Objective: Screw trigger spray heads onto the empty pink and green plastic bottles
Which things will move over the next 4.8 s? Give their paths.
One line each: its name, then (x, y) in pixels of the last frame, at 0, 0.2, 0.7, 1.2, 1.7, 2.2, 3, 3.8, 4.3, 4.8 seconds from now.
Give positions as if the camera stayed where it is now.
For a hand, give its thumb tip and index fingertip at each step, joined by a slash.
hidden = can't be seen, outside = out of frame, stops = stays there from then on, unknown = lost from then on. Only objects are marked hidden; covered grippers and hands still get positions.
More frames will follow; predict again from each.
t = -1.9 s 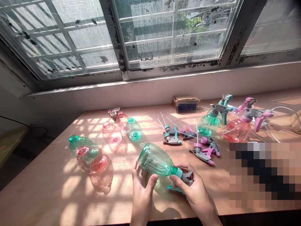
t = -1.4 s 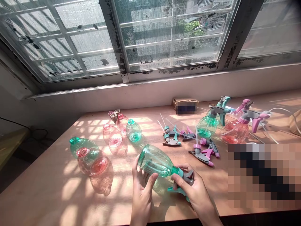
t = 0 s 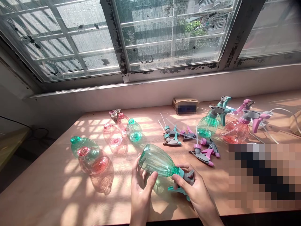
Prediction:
left hand: (153, 169)/(142, 156) (154, 169)/(141, 155) (153, 167)/(142, 154) (152, 168)/(139, 159) (157, 171)/(141, 156) (156, 169)/(142, 154) (153, 168)/(142, 154) (148, 166)/(140, 159) (148, 167)/(139, 156) (139, 169)/(142, 159)

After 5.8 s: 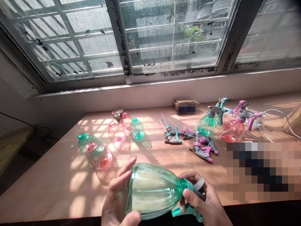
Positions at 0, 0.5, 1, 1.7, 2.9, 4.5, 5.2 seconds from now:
green plastic bottle: (154, 191) (166, 178) (166, 181) (171, 192) (171, 188) (172, 214) (164, 187)
teal and grey spray head: (196, 193) (204, 193) (211, 193) (213, 201) (220, 201) (213, 206) (210, 207)
left hand: (135, 203)/(132, 176) (159, 184)/(148, 153) (161, 191)/(148, 153) (166, 214)/(158, 176) (152, 192)/(151, 158) (129, 223)/(135, 192) (144, 166)/(152, 157)

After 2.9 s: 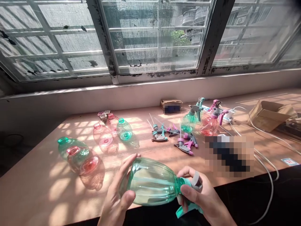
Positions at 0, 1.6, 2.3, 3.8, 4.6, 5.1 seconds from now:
green plastic bottle: (152, 182) (153, 202) (148, 181) (146, 194) (175, 93) (179, 105)
teal and grey spray head: (193, 188) (188, 193) (186, 195) (177, 189) (212, 80) (185, 92)
left hand: (132, 187)/(135, 157) (108, 218)/(116, 189) (127, 165)/(137, 157) (129, 198)/(137, 179) (148, 161)/(150, 160) (150, 163)/(153, 162)
right hand: (181, 186)/(179, 180) (178, 190)/(173, 185) (167, 201)/(167, 183) (169, 170)/(170, 186) (199, 78)/(197, 81) (179, 96)/(181, 92)

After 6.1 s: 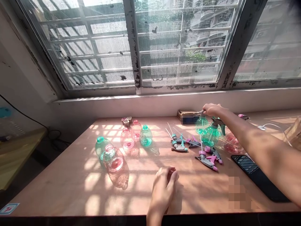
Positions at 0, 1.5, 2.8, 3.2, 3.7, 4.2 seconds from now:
pink plastic bottle: (113, 159) (129, 153) (164, 165) (164, 163) stops
pink and grey spray head: (207, 161) (205, 163) (226, 180) (231, 180) (222, 178) (229, 178)
left hand: (176, 172)/(176, 170) (136, 154)/(113, 147) (163, 172)/(163, 158) (162, 170)/(162, 157) stops
right hand: (201, 114)/(202, 112) (204, 179)/(201, 170) (227, 170)/(222, 174) (227, 172)/(224, 175) (219, 169)/(217, 177) (231, 170)/(225, 172)

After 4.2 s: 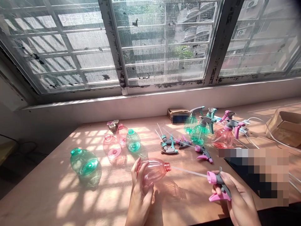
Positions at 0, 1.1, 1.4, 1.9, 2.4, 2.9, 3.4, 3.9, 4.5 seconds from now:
pink plastic bottle: (153, 171) (164, 176) (164, 171) (164, 173) (163, 173) (167, 167) (163, 172) (157, 171) (158, 172)
pink and grey spray head: (220, 185) (191, 185) (190, 184) (191, 185) (190, 186) (193, 182) (190, 185) (185, 189) (185, 188)
left hand: (149, 180)/(149, 164) (164, 183)/(151, 166) (154, 172)/(151, 164) (162, 174)/(150, 164) (156, 177)/(149, 166) (161, 175)/(153, 162) (160, 173)/(151, 165) (153, 168)/(149, 167) (153, 168)/(148, 170)
right hand: (221, 174)/(215, 176) (180, 184)/(182, 176) (179, 180)/(181, 178) (179, 181)/(181, 178) (178, 184)/(179, 178) (180, 179)/(181, 175) (177, 185)/(178, 178) (186, 187)/(173, 176) (183, 186)/(174, 178)

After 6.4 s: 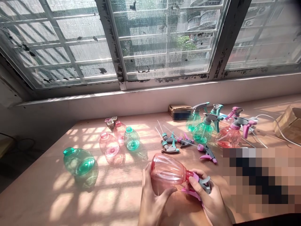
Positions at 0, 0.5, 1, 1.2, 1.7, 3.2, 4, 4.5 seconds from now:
pink plastic bottle: (169, 169) (166, 168) (163, 170) (167, 167) (163, 172) stops
pink and grey spray head: (200, 185) (196, 187) (193, 188) (196, 185) (193, 187) stops
left hand: (169, 183)/(152, 163) (165, 179)/(150, 162) (157, 173)/(150, 165) (161, 175)/(152, 162) (154, 173)/(147, 165) (156, 173)/(147, 164) unknown
right hand: (189, 177)/(189, 174) (184, 180)/(184, 176) (181, 183)/(181, 178) (185, 178)/(184, 175) (181, 183)/(181, 178) (179, 186)/(179, 179) (182, 182)/(183, 177) (181, 184)/(181, 177)

